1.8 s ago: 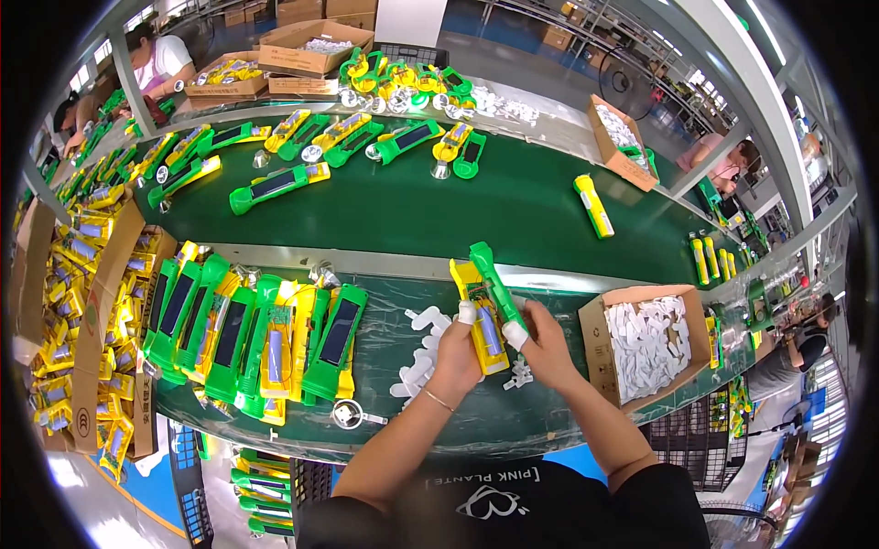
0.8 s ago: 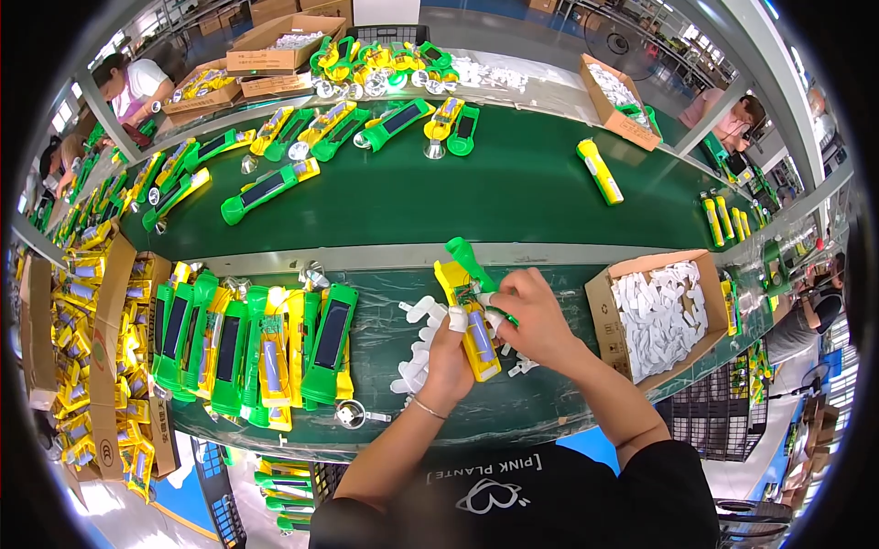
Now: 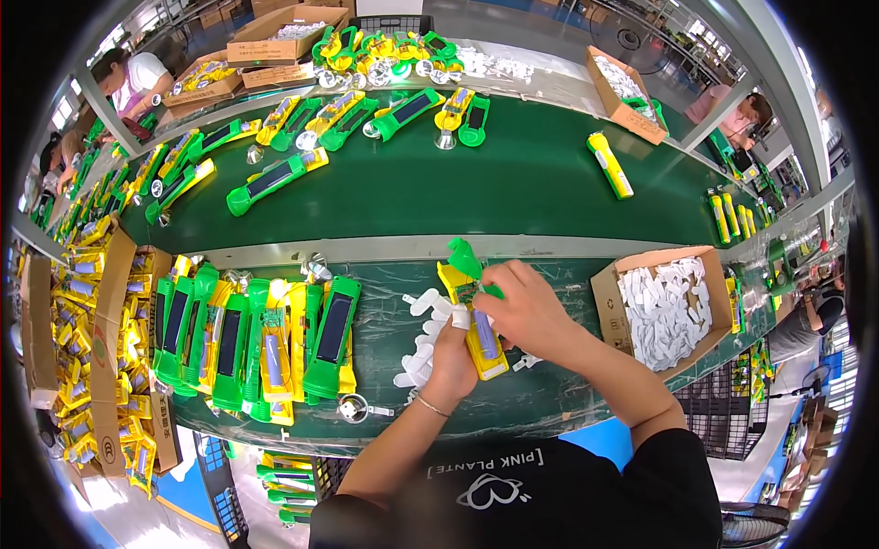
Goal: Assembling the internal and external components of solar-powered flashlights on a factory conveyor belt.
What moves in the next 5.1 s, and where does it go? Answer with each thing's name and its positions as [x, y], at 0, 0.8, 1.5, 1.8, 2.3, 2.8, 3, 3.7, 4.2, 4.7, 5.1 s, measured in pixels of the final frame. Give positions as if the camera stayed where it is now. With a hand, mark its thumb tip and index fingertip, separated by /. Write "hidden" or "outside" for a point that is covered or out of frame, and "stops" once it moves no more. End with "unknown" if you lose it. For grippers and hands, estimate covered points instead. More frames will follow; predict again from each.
yellow flashlight shell with battery: [475, 324] [470, 322] [467, 298] [474, 295] [451, 296] [390, 283] [395, 290] [428, 274] [428, 283] [403, 270] [406, 275]
green flashlight shell with solar panel: [475, 274] [483, 279] [468, 252] [495, 275] [476, 280] [413, 281] [420, 285] [451, 254] [448, 271] [436, 282] [435, 277]
white oval plastic switch plate: hidden hidden hidden hidden hidden [454, 362] [464, 375] [432, 290] [424, 278] [420, 289] [423, 290]
left hand: [461, 305]/[483, 302] [489, 332]/[485, 306] [476, 291]/[477, 277] [490, 296]/[490, 282] [466, 297]/[470, 284] [413, 295]/[408, 275] [423, 303]/[413, 279] [469, 304]/[449, 273] [451, 309]/[444, 267] [432, 299]/[435, 275] [460, 307]/[439, 281]
right hand: [500, 312]/[491, 302] [509, 313]/[506, 289] [501, 290]/[501, 249] [511, 317]/[513, 287] [488, 324]/[485, 296] [472, 358]/[465, 348] [472, 370]/[466, 361] [454, 300]/[445, 281] [470, 311]/[470, 279] [455, 326]/[458, 285] [457, 329]/[457, 294]

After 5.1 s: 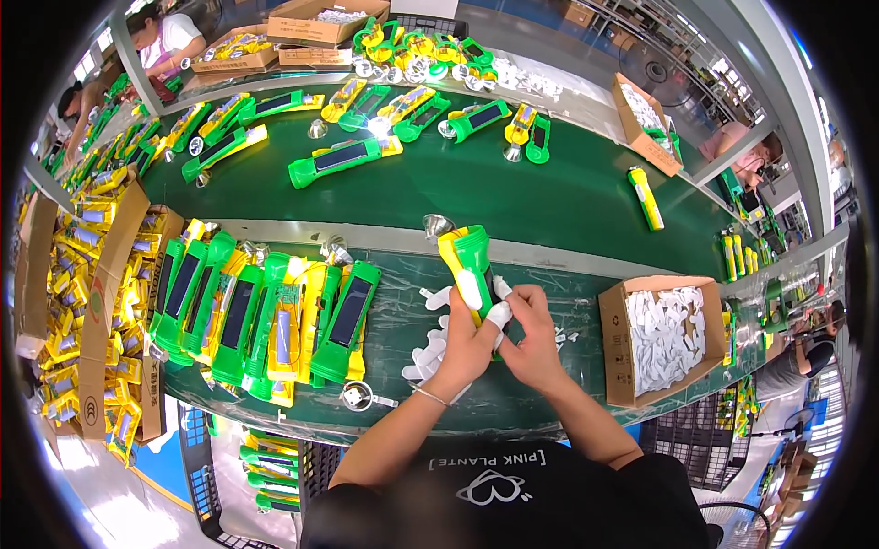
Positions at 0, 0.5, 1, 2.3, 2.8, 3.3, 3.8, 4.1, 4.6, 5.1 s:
yellow flashlight shell with battery: [455, 272] [467, 287] [469, 290] hidden [468, 268] [492, 316] [523, 353] [479, 307] [483, 313] [499, 329]
green flashlight shell with solar panel: [482, 277] [480, 275] [478, 277] [441, 285] [442, 293] [456, 298] [496, 337] [440, 269] [458, 277] [475, 285]
white oval plastic switch plate: [468, 288] [467, 271] [464, 273] hidden [448, 274] [467, 320] [502, 357] [445, 287] [457, 307] [468, 328]
left hand: [503, 308]/[484, 282] [461, 274]/[484, 269] [473, 277]/[485, 275] [453, 298]/[465, 268] [456, 317]/[464, 270] [497, 333]/[482, 306] [519, 372]/[509, 350] [480, 303]/[482, 307] [484, 320]/[486, 295] [505, 352]/[487, 311]
right hand: [495, 330]/[502, 295] [496, 334]/[503, 296] [497, 335]/[500, 302] [504, 350]/[512, 312] [464, 368]/[492, 351] [518, 324]/[510, 292] [525, 297]/[495, 283] [537, 314]/[537, 302] [509, 351]/[510, 341] [500, 332]/[506, 321]

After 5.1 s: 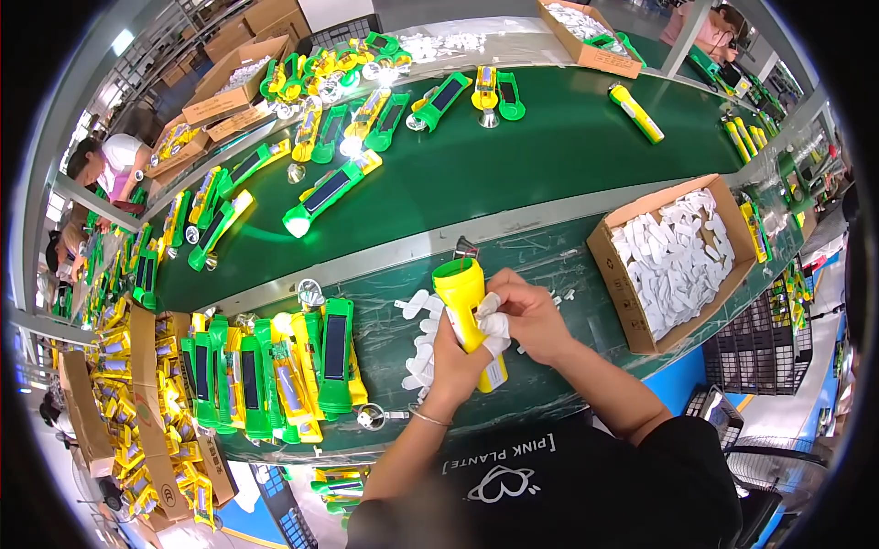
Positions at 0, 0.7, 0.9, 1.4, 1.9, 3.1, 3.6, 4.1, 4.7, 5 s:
yellow flashlight shell with battery: [474, 324] [474, 326] [478, 328] [483, 276] [585, 130] [620, 139] stops
yellow flashlight shell with battery: [485, 86] [485, 86] [485, 86] [485, 86] [485, 86] [448, 202] [433, 373] [408, 386] [405, 343] [404, 350]
green flashlight shell with solar panel: [510, 95] [510, 95] [510, 95] [510, 95] [510, 95] [463, 173] [393, 333] [368, 361] [406, 301] [377, 339]
left hand: [501, 336]/[473, 300] [502, 341]/[471, 310] [503, 344]/[474, 302] [511, 290]/[488, 262] [515, 188]/[498, 167] [464, 204]/[510, 220] [447, 314]/[502, 304] [416, 301]/[451, 307] [420, 301]/[430, 286] [416, 304]/[425, 284]
right hand: [483, 321]/[486, 309] [477, 318]/[476, 282] [477, 315]/[462, 280] [483, 244]/[470, 226] [576, 111]/[571, 110] [517, 200]/[471, 163] [449, 286]/[417, 290] [433, 310]/[388, 301] [462, 313]/[440, 265] [467, 350]/[439, 313]

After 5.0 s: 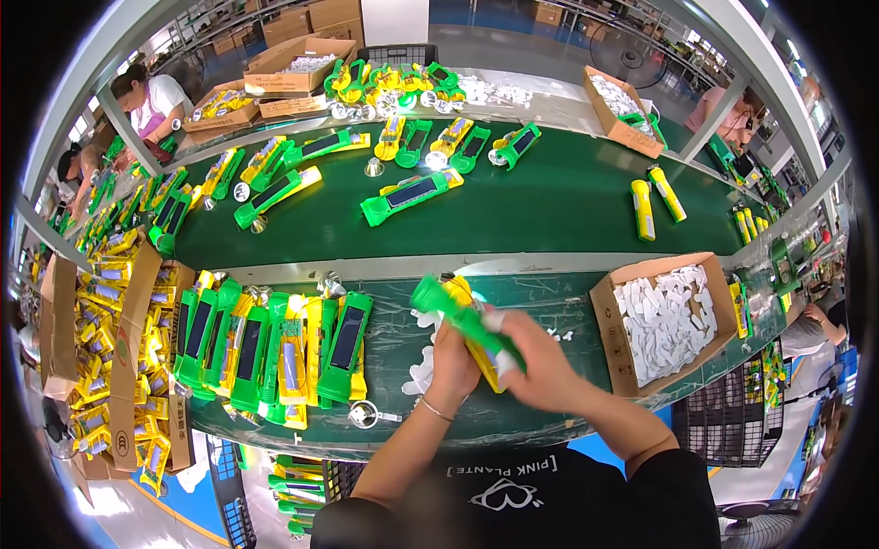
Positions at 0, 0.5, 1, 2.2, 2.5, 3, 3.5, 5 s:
yellow flashlight shell with battery: [477, 339] [479, 334] [446, 308] [456, 329] [455, 329] [455, 330] [451, 326] [467, 315]
green flashlight shell with solar panel: [467, 321] [463, 373] [474, 344] [481, 322] [476, 321] [471, 323] [467, 327] [482, 336]
left hand: [464, 311]/[471, 296] [464, 328]/[473, 303] [441, 322]/[463, 294] [433, 343]/[452, 326] [419, 347]/[445, 333] [420, 350]/[441, 337] [416, 352]/[439, 340] [447, 370]/[444, 343]
right hand: [510, 356]/[495, 318] [495, 375]/[503, 338] [498, 366]/[488, 312] [471, 375]/[474, 348] [461, 373]/[463, 350] [463, 373]/[463, 354] [455, 378]/[457, 364] [468, 385]/[478, 361]

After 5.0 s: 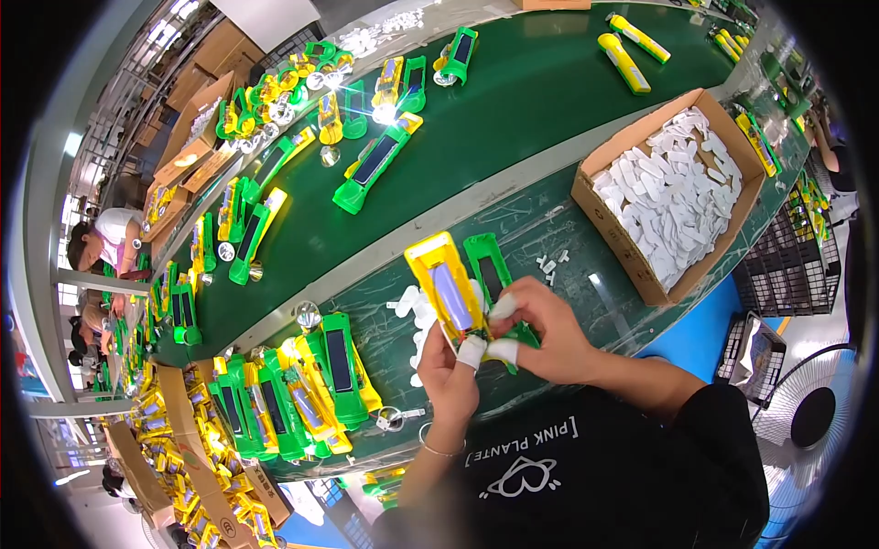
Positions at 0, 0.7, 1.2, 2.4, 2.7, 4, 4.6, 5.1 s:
yellow flashlight shell with battery: [452, 296] [456, 302] [459, 308] [477, 306] [465, 305] [385, 301] [395, 283] [413, 299]
green flashlight shell with solar panel: [494, 288] [430, 315] [430, 315] [430, 315] [430, 315] [410, 371] [368, 330] [326, 279]
left hand: [473, 339]/[460, 311] [480, 347]/[460, 313] [482, 351]/[464, 320] [488, 365]/[465, 320] [479, 362]/[454, 317] [374, 310]/[395, 259] [396, 292]/[403, 253] [371, 298]/[400, 258]
right hand: [498, 348]/[496, 322] [494, 341]/[492, 323] [493, 343]/[497, 331] [477, 355]/[477, 314] [470, 351]/[468, 312] [447, 322]/[403, 283] [383, 405]/[354, 399] [355, 254]/[329, 236]

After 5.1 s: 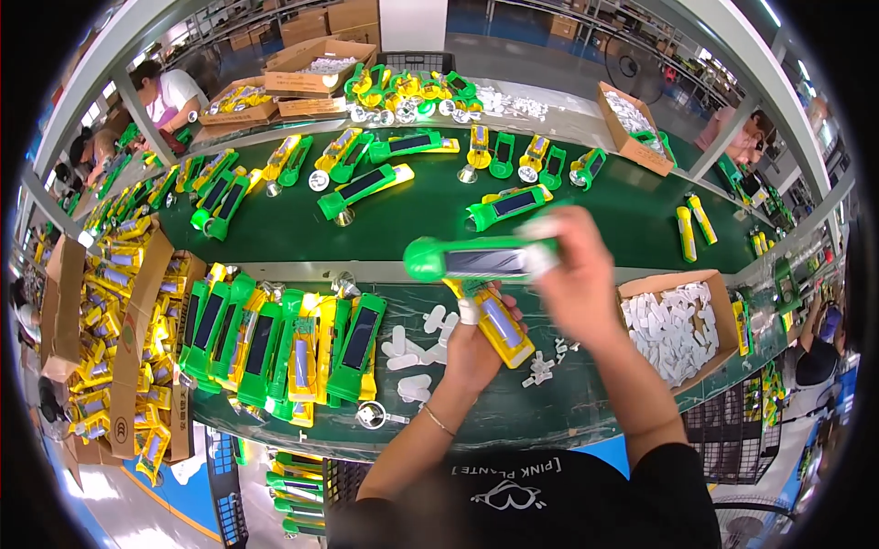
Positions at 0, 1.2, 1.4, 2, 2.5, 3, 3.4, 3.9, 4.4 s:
yellow flashlight shell with battery: [494, 318] [426, 292] [422, 294] [473, 302] [464, 306] [475, 306] [448, 292] [445, 305] [461, 316]
green flashlight shell with solar panel: [481, 259] [454, 279] [448, 279] [497, 270] [486, 278] [493, 289] [480, 299] [467, 304] [450, 329]
white oval plastic switch plate: hidden [498, 343] [498, 344] [479, 303] [469, 313] [465, 301] [453, 304] [456, 326] [451, 320]
left hand: [465, 299]/[498, 283] [435, 291]/[441, 278] [437, 293]/[435, 282] [503, 345]/[483, 293] [496, 345]/[478, 296] [500, 329]/[486, 289] [463, 306]/[475, 293] [490, 328]/[466, 299] [477, 326]/[458, 311]
right hand: [532, 256]/[532, 233] [534, 314]/[534, 296] [502, 344]/[510, 326] [489, 306]/[491, 287] [486, 315]/[486, 301] [507, 320]/[508, 287] [490, 334]/[499, 304] [490, 354]/[490, 326] [491, 372]/[503, 349]

